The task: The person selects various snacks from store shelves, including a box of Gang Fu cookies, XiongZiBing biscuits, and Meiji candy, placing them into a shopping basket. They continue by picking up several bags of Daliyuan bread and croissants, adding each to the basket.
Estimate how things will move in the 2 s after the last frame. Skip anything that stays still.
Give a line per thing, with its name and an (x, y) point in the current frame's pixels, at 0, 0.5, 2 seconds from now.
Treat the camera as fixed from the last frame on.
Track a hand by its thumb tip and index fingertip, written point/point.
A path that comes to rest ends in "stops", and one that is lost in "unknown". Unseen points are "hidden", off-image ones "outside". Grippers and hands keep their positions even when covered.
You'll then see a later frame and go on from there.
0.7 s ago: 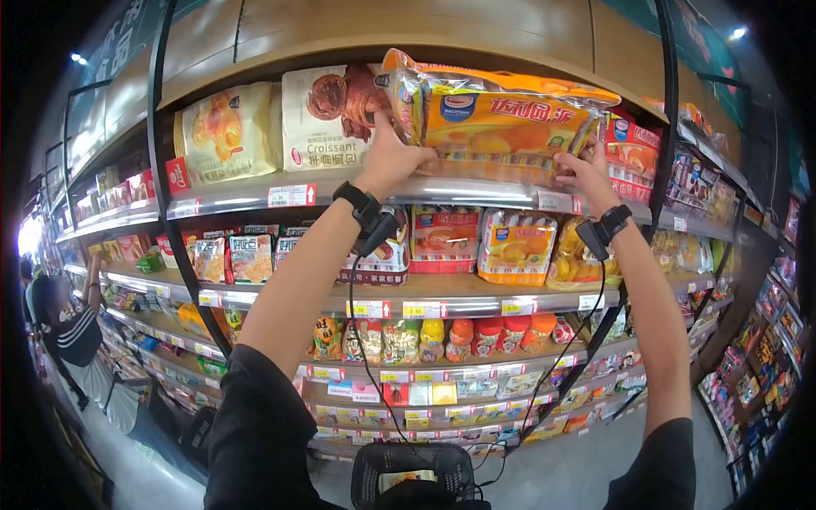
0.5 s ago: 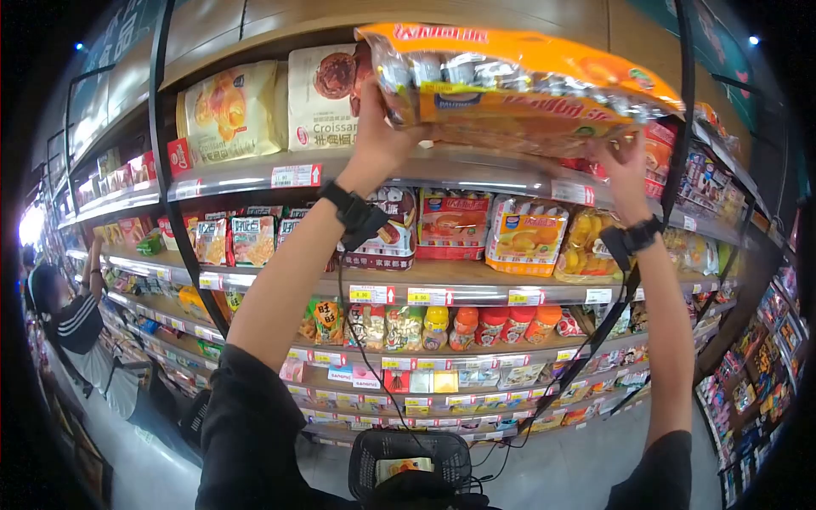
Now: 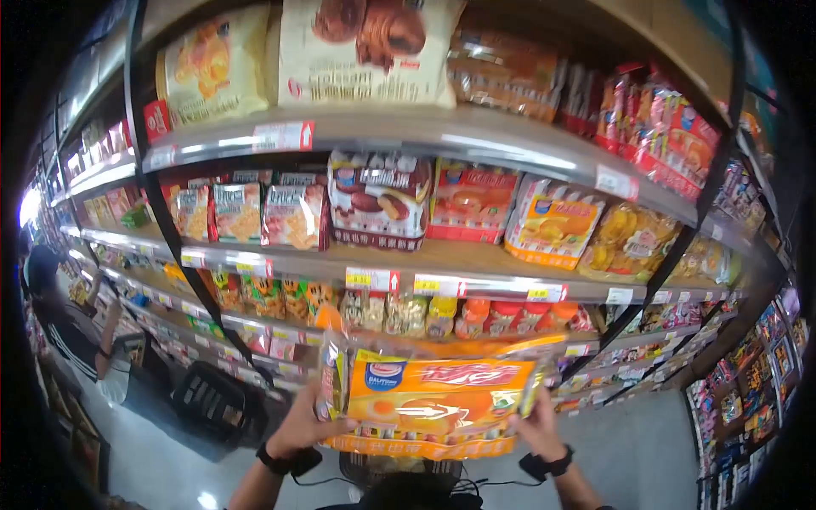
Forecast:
large orange Daliyuan pie bag: (436, 393) (400, 461) (362, 432)
left hand: (357, 426)/(353, 384) (368, 463)/(361, 463) (362, 460)/(367, 456)
right hand: (511, 417)/(526, 380) (445, 463)/(449, 461) (451, 466)/(448, 467)

